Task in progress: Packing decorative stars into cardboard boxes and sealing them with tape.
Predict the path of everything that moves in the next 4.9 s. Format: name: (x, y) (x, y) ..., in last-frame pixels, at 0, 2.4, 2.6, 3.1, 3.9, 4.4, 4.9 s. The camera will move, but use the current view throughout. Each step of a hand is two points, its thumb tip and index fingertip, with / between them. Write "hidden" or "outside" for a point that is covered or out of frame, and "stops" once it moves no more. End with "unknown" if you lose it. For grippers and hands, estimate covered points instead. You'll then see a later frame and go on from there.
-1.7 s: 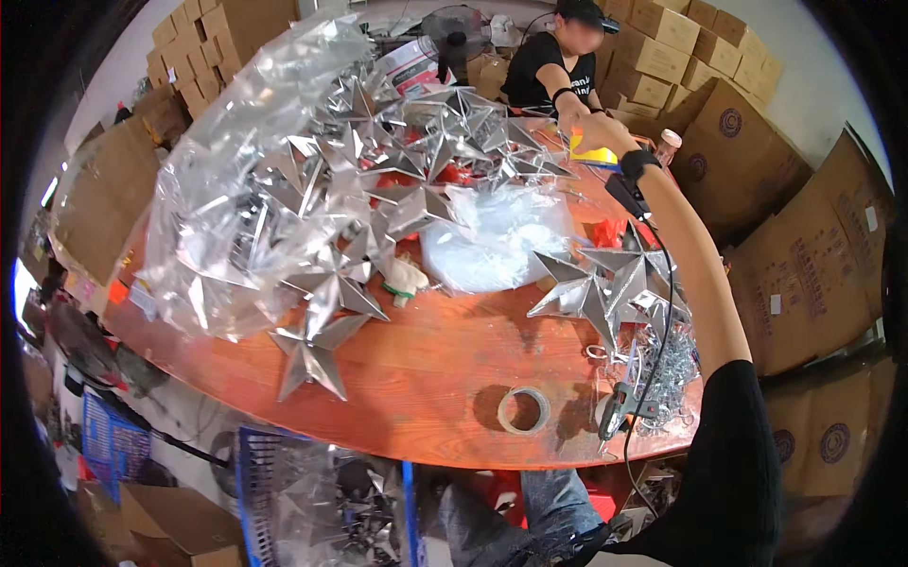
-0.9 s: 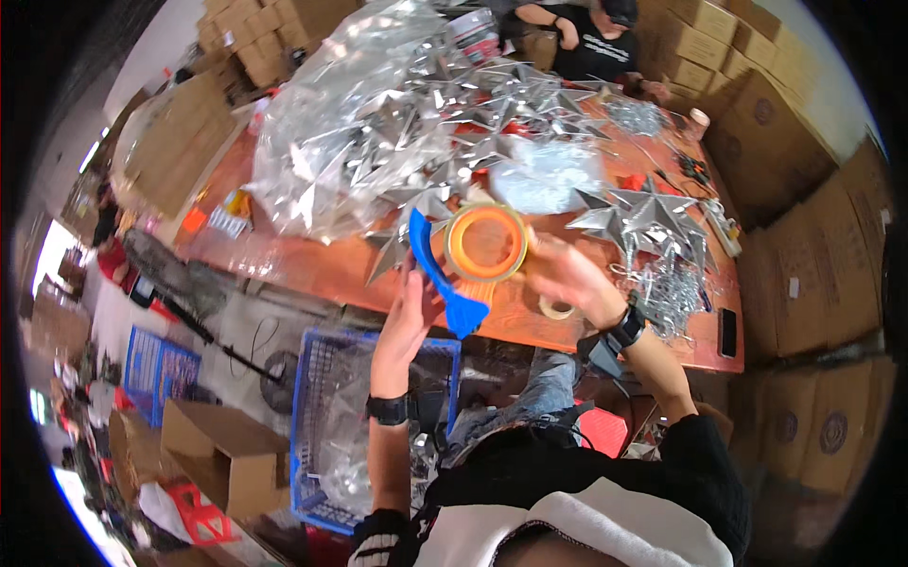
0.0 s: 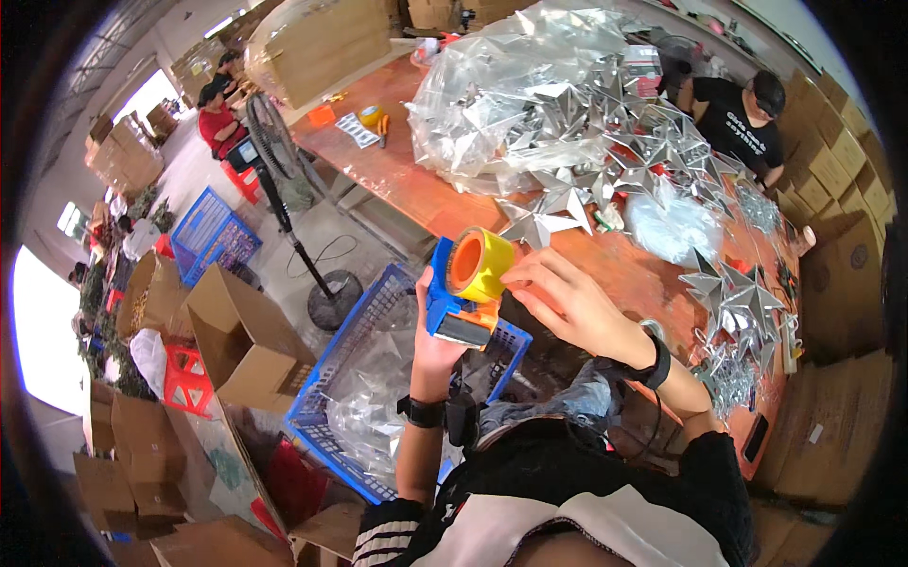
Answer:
blue and orange tape dispenser: (470, 285) (586, 295) stops
left hand: (423, 273)/(464, 255) (454, 376)/(451, 361) (442, 382)/(439, 371) (444, 412)/(444, 411) (478, 348)/(477, 346) (389, 483)/(392, 484) (401, 474)/(406, 472)
right hand: (528, 297)/(517, 281) (580, 324)/(592, 306) (589, 337)/(597, 321) (563, 387)/(569, 384) (567, 365)/(566, 362) (510, 436)/(513, 433) (489, 446)/(494, 442)

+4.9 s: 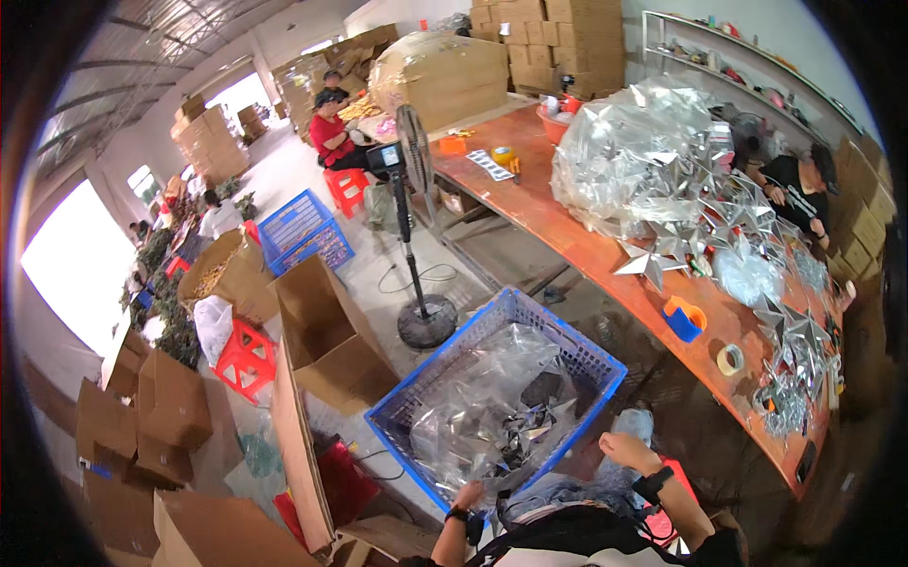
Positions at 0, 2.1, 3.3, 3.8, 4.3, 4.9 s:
left hand: (478, 489)/(483, 488) (442, 516)/(446, 511) (505, 478)/(509, 480) (471, 504)/(470, 504) (635, 495)/(634, 496) (597, 517)/(590, 517)
right hand: (602, 446)/(604, 445) (591, 555)/(590, 556) outside outside outside outside

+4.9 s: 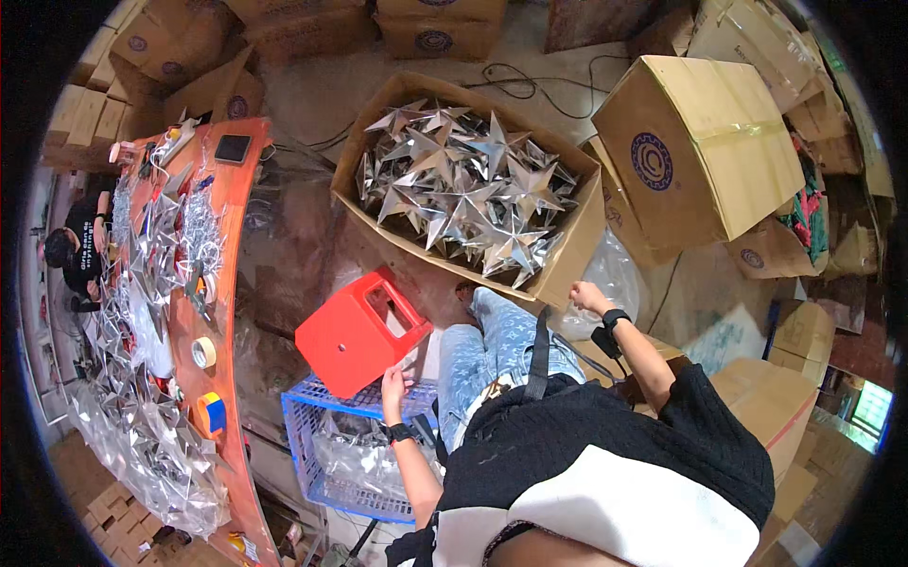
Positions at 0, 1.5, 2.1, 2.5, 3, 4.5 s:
open cardboard box of silver stars: (468, 191) (468, 191) (499, 208) (490, 218) (452, 199) (449, 201)
left hand: (395, 367)/(402, 365) (500, 327)/(499, 336) (515, 322)/(519, 323) (467, 346)/(481, 348) (434, 364)/(441, 361) unknown
right hand: (571, 294)/(571, 297) (595, 278)/(595, 285) (606, 267)/(600, 277) (600, 320)/(596, 330) (485, 238)/(487, 220) (538, 208)/(534, 178)

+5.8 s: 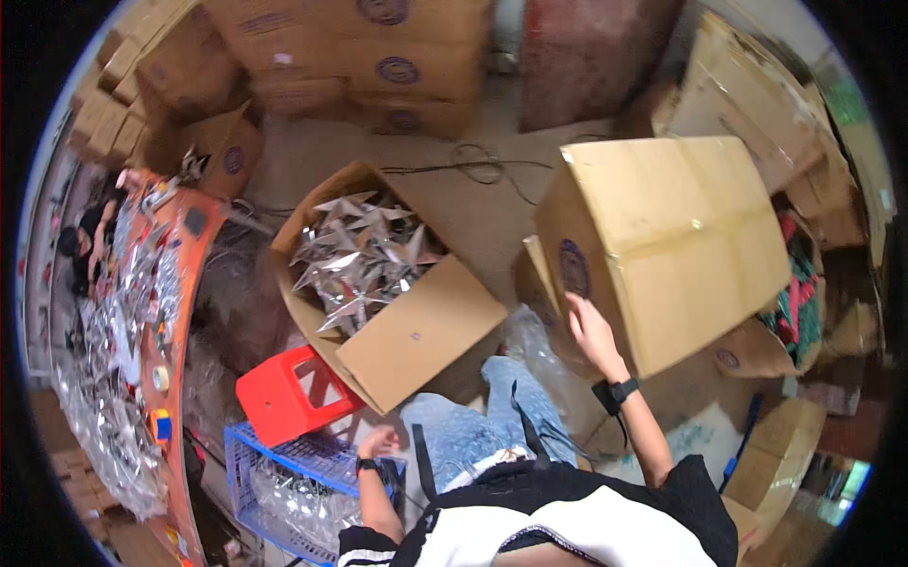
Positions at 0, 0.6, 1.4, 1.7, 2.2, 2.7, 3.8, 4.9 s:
left hand: (387, 431)/(393, 433) (398, 407)/(401, 413) (427, 433)/(429, 434) (406, 397)/(410, 397) (394, 243)/(394, 243) (411, 274)/(418, 276) (455, 212)/(456, 215) (481, 159)/(484, 156)
right hand: (572, 315)/(571, 297) (622, 300)/(626, 277) (653, 294)/(646, 283) (649, 234)/(644, 232) (598, 188)/(592, 169) (571, 121)/(568, 123) (363, 116)/(364, 119) (318, 187)/(321, 187)

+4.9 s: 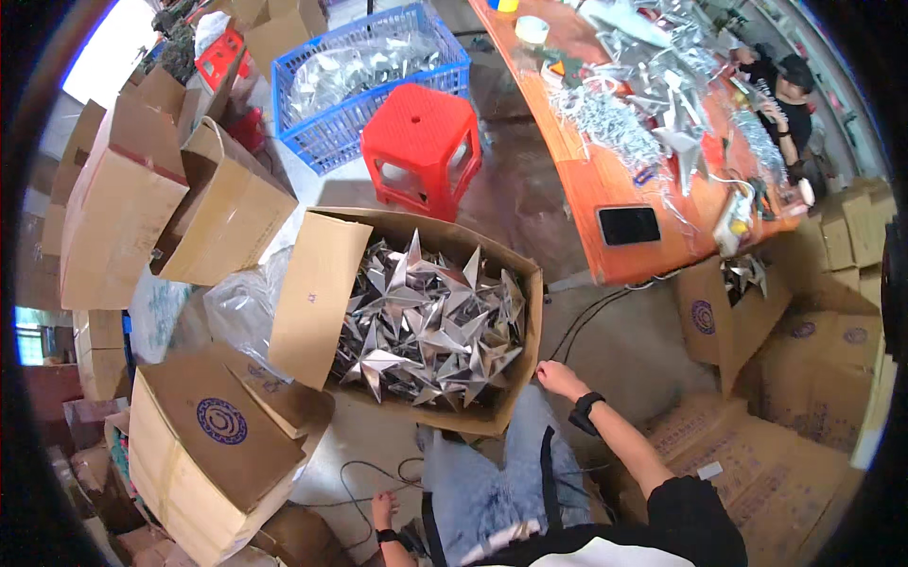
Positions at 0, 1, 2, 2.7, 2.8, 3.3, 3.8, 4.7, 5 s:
open cardboard box of silver stars: (414, 319) (403, 330) (403, 334) (380, 322) stops
silver decorative star: (684, 149) (684, 149) (684, 149) (684, 149) (684, 149) (683, 98) (466, 125) (419, 259) (418, 259)
left hand: (386, 490)/(390, 493) (412, 451)/(415, 456) (424, 419)/(427, 416) (411, 415)/(416, 416) (415, 413)/(419, 414) (479, 382)/(477, 380) (362, 371)/(366, 366) (420, 279)/(404, 258) (410, 275)/(401, 261)
right hand: (539, 372)/(539, 372) (517, 393)/(517, 399) (518, 399)/(516, 400) (638, 155)/(652, 134) (636, 147)/(648, 125) (688, 141)/(689, 130) (670, 166)/(669, 142) (438, 274)/(436, 267) (435, 274)/(432, 266)

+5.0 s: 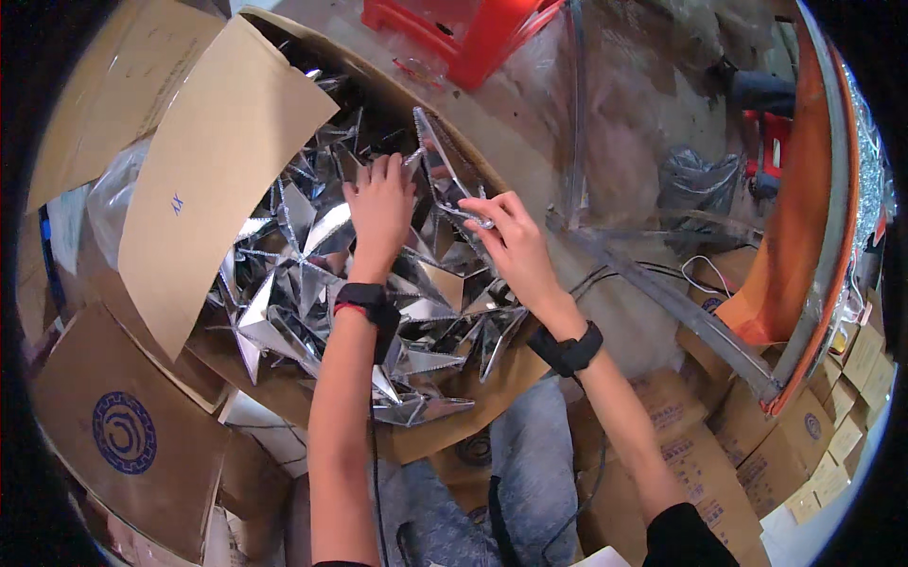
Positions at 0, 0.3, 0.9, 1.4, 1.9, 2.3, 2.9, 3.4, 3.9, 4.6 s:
silver decorative star: (451, 191) (453, 187) (405, 153) (408, 158) hidden hidden hidden hidden hidden hidden
black cable: (376, 482) (376, 482) (376, 482) (376, 482) (376, 482) (376, 482) outside outside outside hidden
left hand: (406, 186)/(395, 157) (398, 194)/(386, 164) (404, 199)/(391, 159) (411, 219)/(410, 196) (344, 325)/(348, 307) (288, 392)/(281, 376) unknown
right hand: (475, 225)/(471, 205) (476, 221)/(473, 202) (424, 179)/(429, 150) (433, 186)/(442, 168) (493, 288)/(483, 275) (446, 385)/(433, 377) outside outside outside outside

